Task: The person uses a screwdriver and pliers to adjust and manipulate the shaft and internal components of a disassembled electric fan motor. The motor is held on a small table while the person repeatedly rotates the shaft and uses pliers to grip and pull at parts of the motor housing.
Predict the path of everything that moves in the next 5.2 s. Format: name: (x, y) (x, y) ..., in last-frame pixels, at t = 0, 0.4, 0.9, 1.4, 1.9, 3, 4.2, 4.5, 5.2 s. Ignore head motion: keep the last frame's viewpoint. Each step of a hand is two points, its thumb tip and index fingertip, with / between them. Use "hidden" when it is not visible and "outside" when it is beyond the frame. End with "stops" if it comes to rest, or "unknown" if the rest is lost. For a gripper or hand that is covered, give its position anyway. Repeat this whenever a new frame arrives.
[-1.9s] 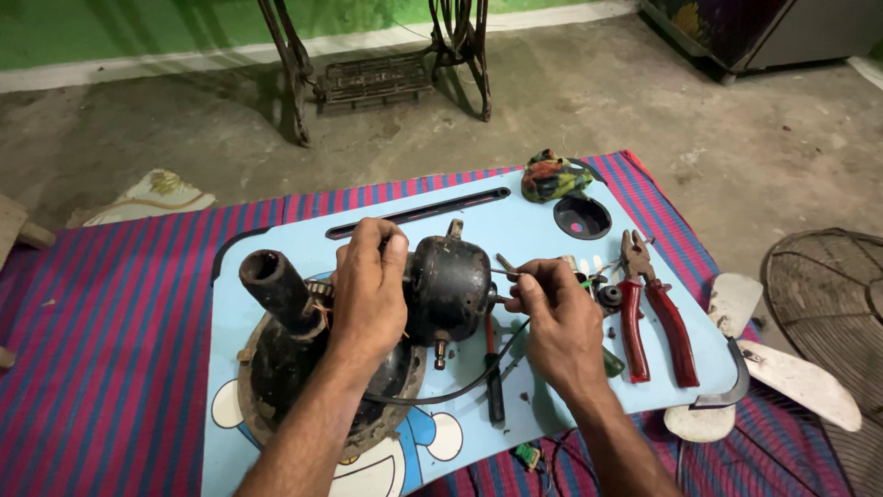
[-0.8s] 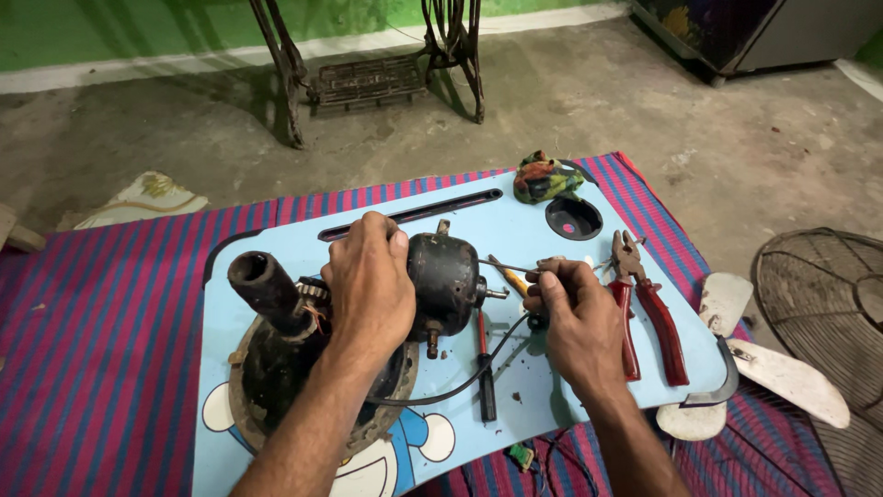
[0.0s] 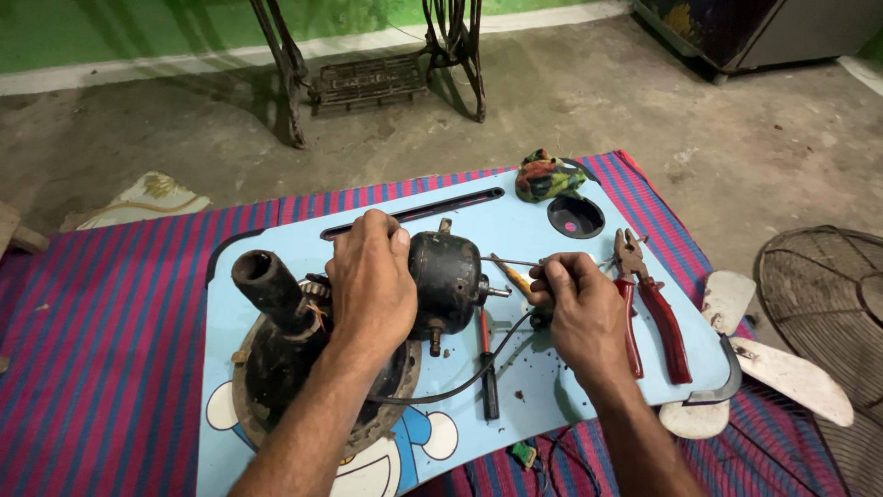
long thin metal bolt: (515, 262) (514, 260) (522, 261) (536, 269) (515, 295) (511, 306) (523, 299) stops
left hand: (404, 234)/(398, 235) (407, 235)/(399, 239) (406, 236)/(401, 236) (421, 262)/(429, 271) (446, 294)/(456, 295) (462, 309)/(468, 295) (478, 306)/(472, 282) (474, 301)/(473, 293) (474, 311)/(472, 292)
right hand: (552, 261)/(542, 268) (552, 262)/(543, 274) (564, 263)/(553, 266) (581, 279)/(570, 274) (570, 300)/(557, 290) (586, 293)/(566, 337) (586, 281)/(557, 325) (583, 284)/(556, 329) (581, 289)/(555, 332)

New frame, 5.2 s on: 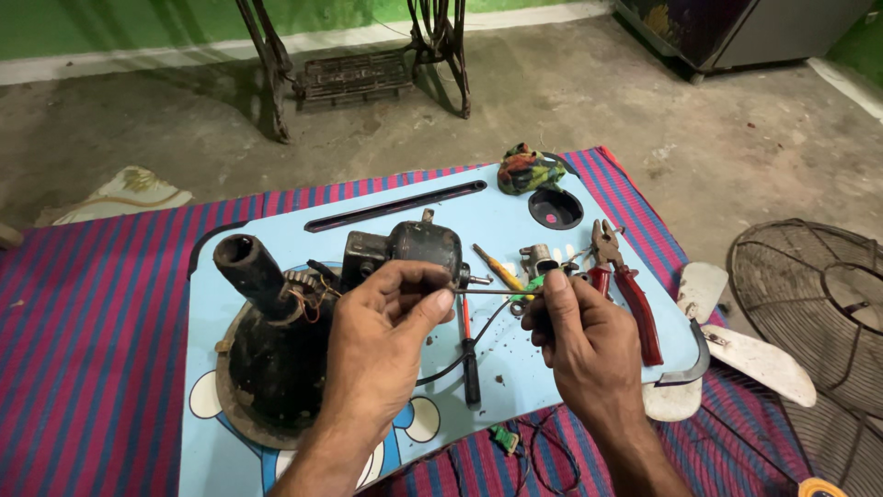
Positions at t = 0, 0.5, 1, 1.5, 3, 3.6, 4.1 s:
long thin metal bolt: (498, 291) (497, 292) (497, 293) (497, 293) (515, 244) (496, 229) (495, 231)
left hand: (451, 297)/(449, 279) (445, 291)/(449, 276) (449, 295)/(452, 276) (447, 294)/(452, 276) (404, 273)/(398, 259) (403, 261)/(391, 241) (396, 271)/(385, 233)
right hand: (555, 275)/(531, 318) (554, 276)/(530, 319) (556, 276)/(531, 317) (558, 275)/(533, 316) (533, 254)/(539, 245) (502, 249)/(510, 239) (499, 264)/(509, 254)

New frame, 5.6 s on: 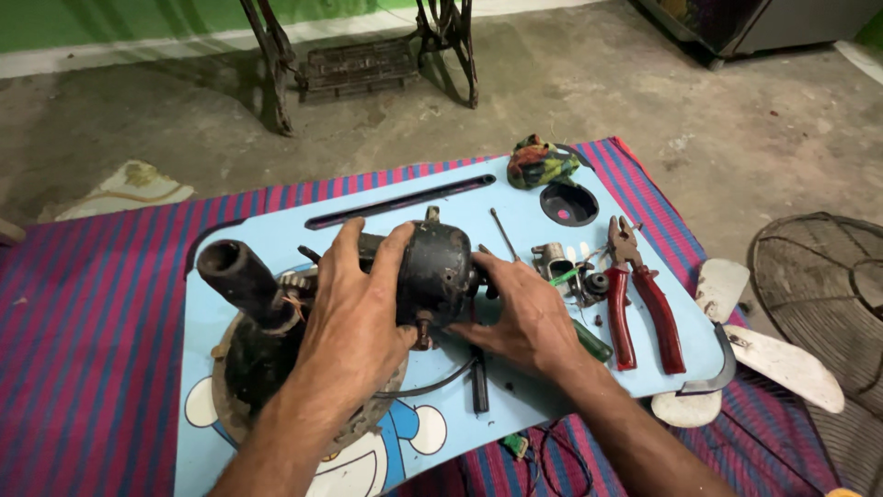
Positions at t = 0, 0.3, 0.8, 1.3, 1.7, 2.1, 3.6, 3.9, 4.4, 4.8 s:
left hand: (416, 340)/(405, 218) (421, 339)/(398, 214) (452, 313)/(402, 191) (463, 280)/(403, 212) (441, 327)/(410, 199) (438, 332)/(405, 204) (421, 245)/(398, 238) (428, 248)/(398, 239) (416, 247)/(395, 225) (396, 253)/(409, 230)
right hand: (457, 328)/(476, 250) (463, 339)/(481, 255) (462, 337)/(487, 259) (471, 332)/(496, 270) (472, 327)/(493, 273) (464, 315)/(486, 259) (485, 272)/(489, 302) (488, 273)/(497, 301) (485, 274)/(496, 289) (513, 284)/(515, 262)

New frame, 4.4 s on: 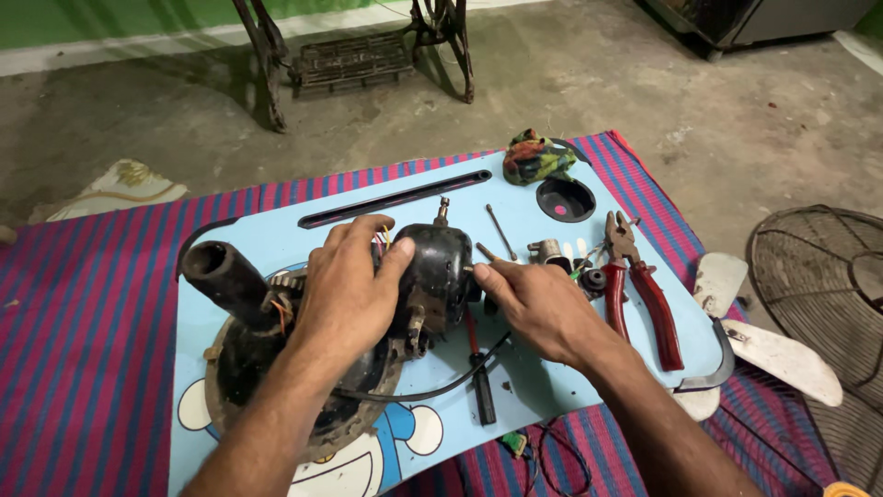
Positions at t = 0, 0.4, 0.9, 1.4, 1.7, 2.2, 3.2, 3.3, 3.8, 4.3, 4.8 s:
red-handled pliers: (632, 276) (632, 276) (632, 276) (632, 276) (620, 265) (630, 262) (565, 325) (568, 323) (554, 308) (555, 291) (563, 290)
left hand: (407, 244)/(386, 221) (387, 250)/(400, 226) (392, 252)/(390, 229) (385, 253)/(380, 225) (371, 259)/(370, 225) (373, 256)/(373, 238) (373, 256)/(373, 245) (373, 256)/(373, 246) stops
right hand: (478, 271)/(491, 285) (507, 281)/(509, 258) (530, 317)/(537, 290) (591, 305)/(632, 261) (602, 308)/(642, 275) (640, 286)/(666, 277) (619, 397)/(588, 355) (624, 386)/(584, 342) (603, 346)/(589, 326) (601, 325)/(562, 284) (593, 335)/(592, 311)

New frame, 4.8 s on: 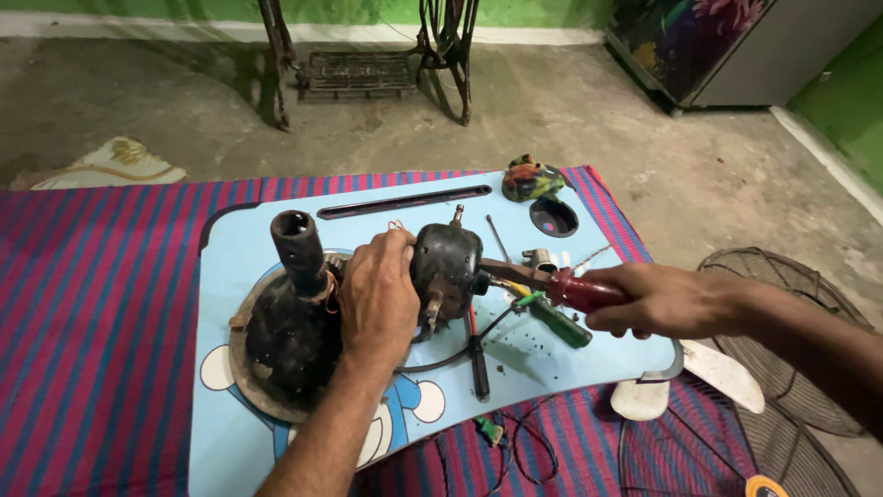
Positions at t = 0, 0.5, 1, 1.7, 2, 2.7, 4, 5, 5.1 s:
black electric fan motor: (444, 271) (447, 276) (447, 274) (448, 272) (452, 277) (455, 280) stops
red-handled pliers: (568, 289) (573, 291) (568, 292) (564, 299) (573, 305) (579, 308) (573, 308) stops
left hand: (408, 248)/(409, 244) (409, 251)/(409, 248) (402, 258)/(409, 246) (413, 254)/(413, 244) (416, 253)/(414, 249) (420, 253)/(419, 254) (422, 257)/(419, 259) stops
right hand: (587, 330)/(582, 314) (575, 313)/(574, 290) (564, 310)/(571, 274) (578, 317)/(564, 283) (597, 335)/(570, 282) (602, 352)/(566, 314) (581, 330)/(566, 304) (612, 324)/(562, 273) (600, 330)/(565, 278)

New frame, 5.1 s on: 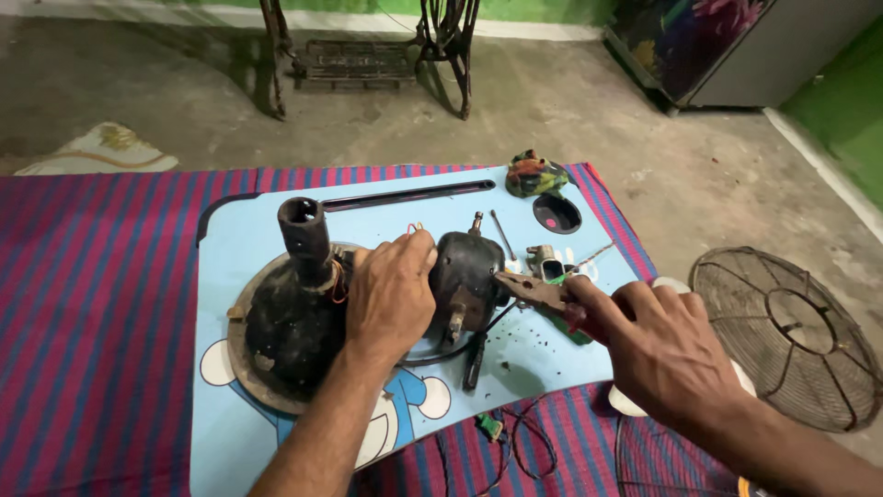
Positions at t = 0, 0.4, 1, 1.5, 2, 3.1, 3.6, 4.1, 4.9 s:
red-handled pliers: (577, 304) (587, 301) (591, 299) (592, 314) (586, 305) (589, 306) (588, 298) (584, 306) (593, 306)
right hand: (607, 328)/(573, 276) (589, 322)/(584, 302) (616, 323)/(618, 313) (599, 336)/(603, 325) (608, 327)/(582, 294) (626, 343)/(581, 287) (640, 320)/(571, 269) (593, 331)/(572, 272) (620, 339)/(614, 333)

